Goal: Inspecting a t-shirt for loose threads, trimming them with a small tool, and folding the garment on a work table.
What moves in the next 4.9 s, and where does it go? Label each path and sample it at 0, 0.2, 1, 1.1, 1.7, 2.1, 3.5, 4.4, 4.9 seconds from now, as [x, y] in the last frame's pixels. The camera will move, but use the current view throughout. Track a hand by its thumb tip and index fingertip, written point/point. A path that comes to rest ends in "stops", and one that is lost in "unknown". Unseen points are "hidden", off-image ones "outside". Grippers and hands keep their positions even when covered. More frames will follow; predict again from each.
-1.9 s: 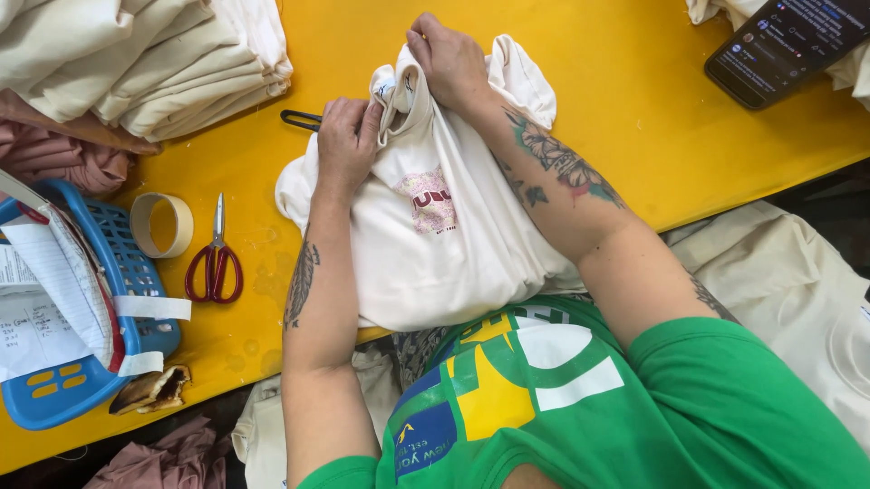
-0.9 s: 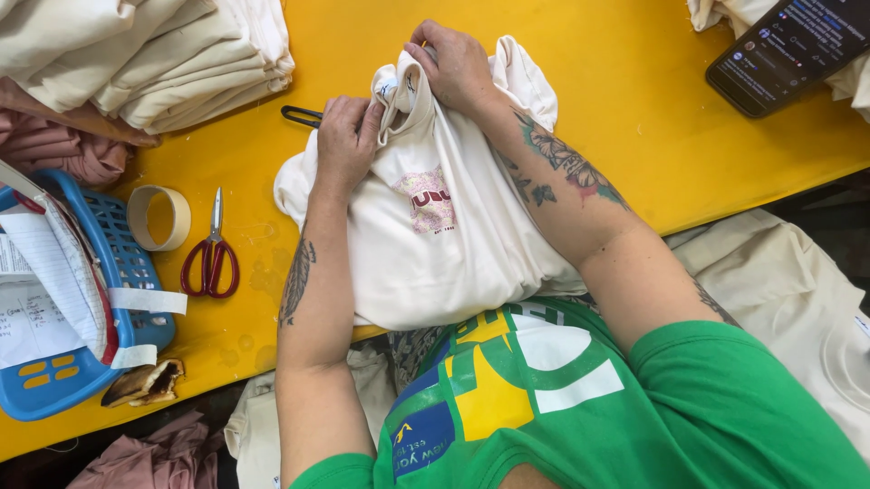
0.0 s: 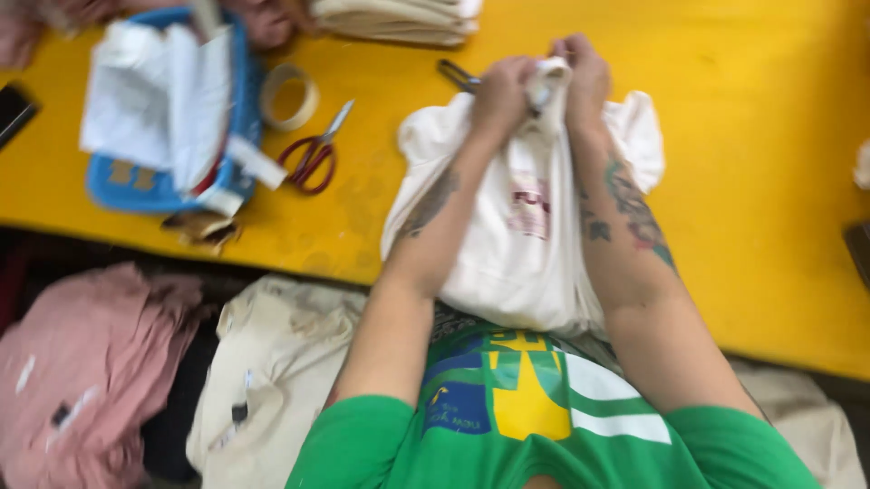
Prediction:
cream t-shirt with FUBU print: [526, 211] [529, 214] [536, 212] [537, 210] [539, 208] [540, 208] [529, 196] [519, 198] [513, 196]
left hand: [537, 69]/[541, 70] [528, 70]/[524, 83] [535, 77]/[529, 91] [535, 75]/[529, 89] [537, 72]/[530, 86] [537, 73]/[531, 87] [542, 52]/[537, 64] [536, 57]/[530, 70] [529, 57]/[523, 70]

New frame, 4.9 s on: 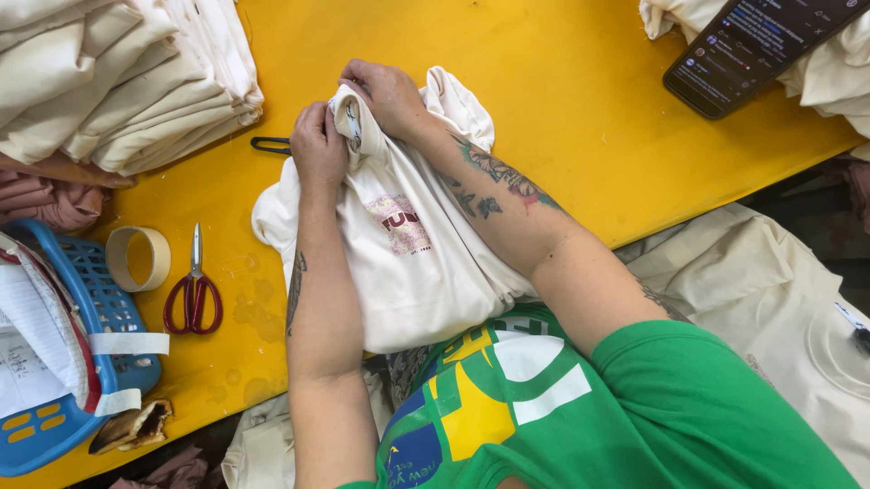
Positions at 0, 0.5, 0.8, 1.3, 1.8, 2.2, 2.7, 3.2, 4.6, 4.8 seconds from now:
left hand: [330, 110]/[335, 120] [329, 110]/[334, 119] [328, 109]/[335, 118] [329, 107]/[335, 116] [330, 107]/[335, 117] [329, 107]/[335, 117] [329, 107]/[335, 116] [329, 107]/[335, 116] [328, 97]/[336, 106] [333, 96]/[340, 104]
right hand: [341, 82]/[346, 87] [341, 81]/[346, 87] [340, 81]/[345, 87] [339, 80]/[345, 87] [339, 80]/[345, 86] [338, 79]/[345, 86] [339, 80]/[345, 86] [339, 80]/[345, 86] [450, 74]/[450, 74] [689, 66]/[748, 55]

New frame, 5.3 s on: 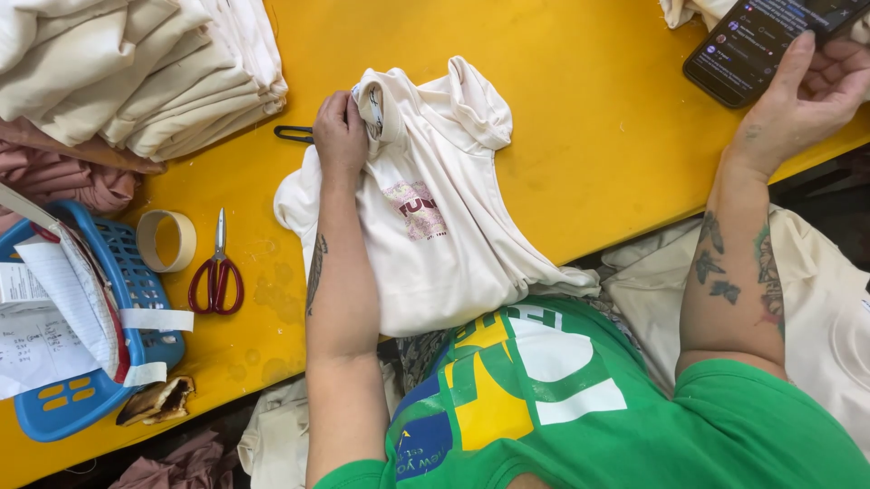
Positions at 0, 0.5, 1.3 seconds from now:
right hand: [813, 39]/[828, 43] [814, 47]/[823, 45] [715, 66]/[766, 51]

